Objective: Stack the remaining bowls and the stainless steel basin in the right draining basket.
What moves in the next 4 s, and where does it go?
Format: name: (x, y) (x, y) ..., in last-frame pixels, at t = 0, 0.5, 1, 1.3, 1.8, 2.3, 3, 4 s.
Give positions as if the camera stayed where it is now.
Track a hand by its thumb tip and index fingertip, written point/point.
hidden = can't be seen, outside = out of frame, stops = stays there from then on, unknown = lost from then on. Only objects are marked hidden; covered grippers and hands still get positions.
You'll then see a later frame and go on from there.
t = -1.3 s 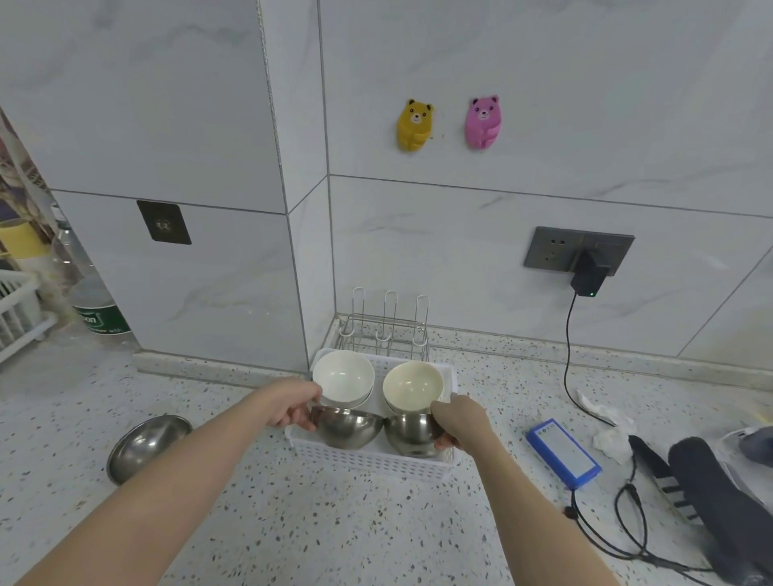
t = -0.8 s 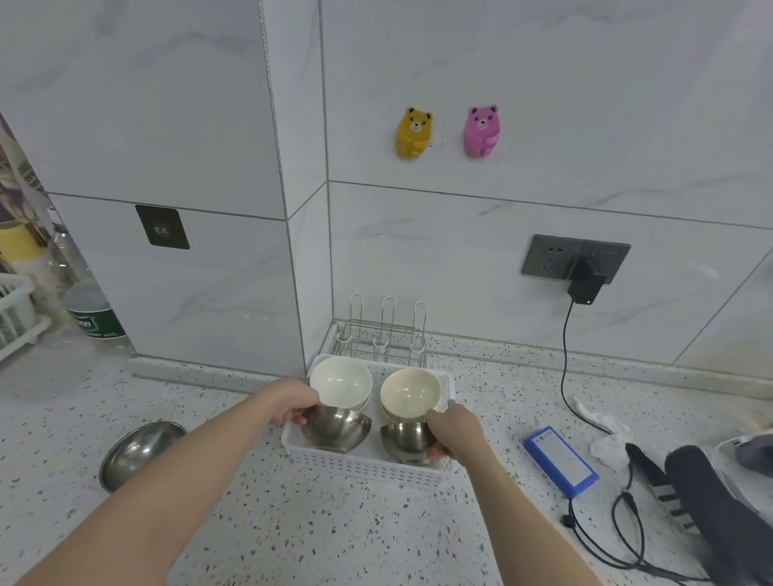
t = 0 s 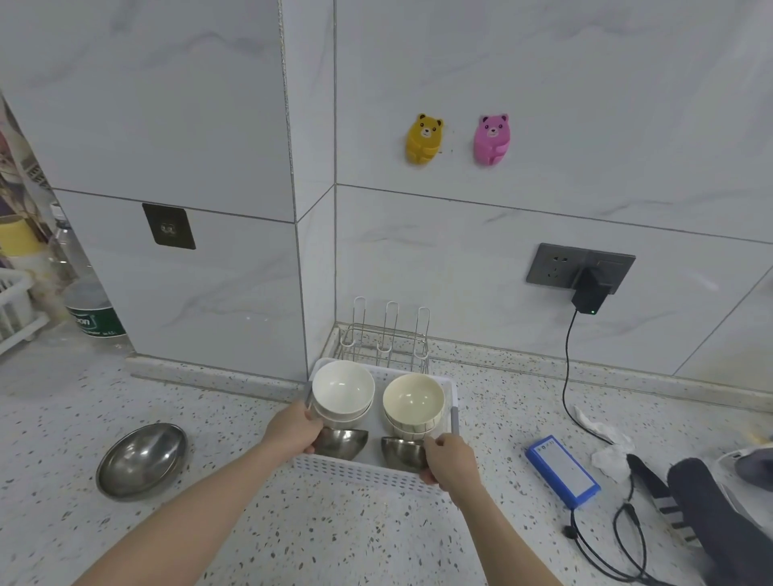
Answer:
stainless steel basin: (141, 460) (141, 460) (141, 460) (205, 407) (326, 400) (329, 392) (343, 384) (341, 413)
left hand: (319, 415)/(312, 418) (229, 422)/(235, 433) (159, 480)/(161, 485) (200, 434)/(211, 435) (302, 411)/(307, 420) (302, 366)/(310, 393) (320, 355)/(321, 379) (328, 415)/(334, 399)
right hand: (433, 441)/(432, 456) (403, 418)/(396, 414) (342, 433)/(335, 427) (359, 418)/(354, 400) (357, 419)/(362, 376) (355, 398)/(359, 378) (365, 375)/(362, 391) (362, 408)/(358, 407)

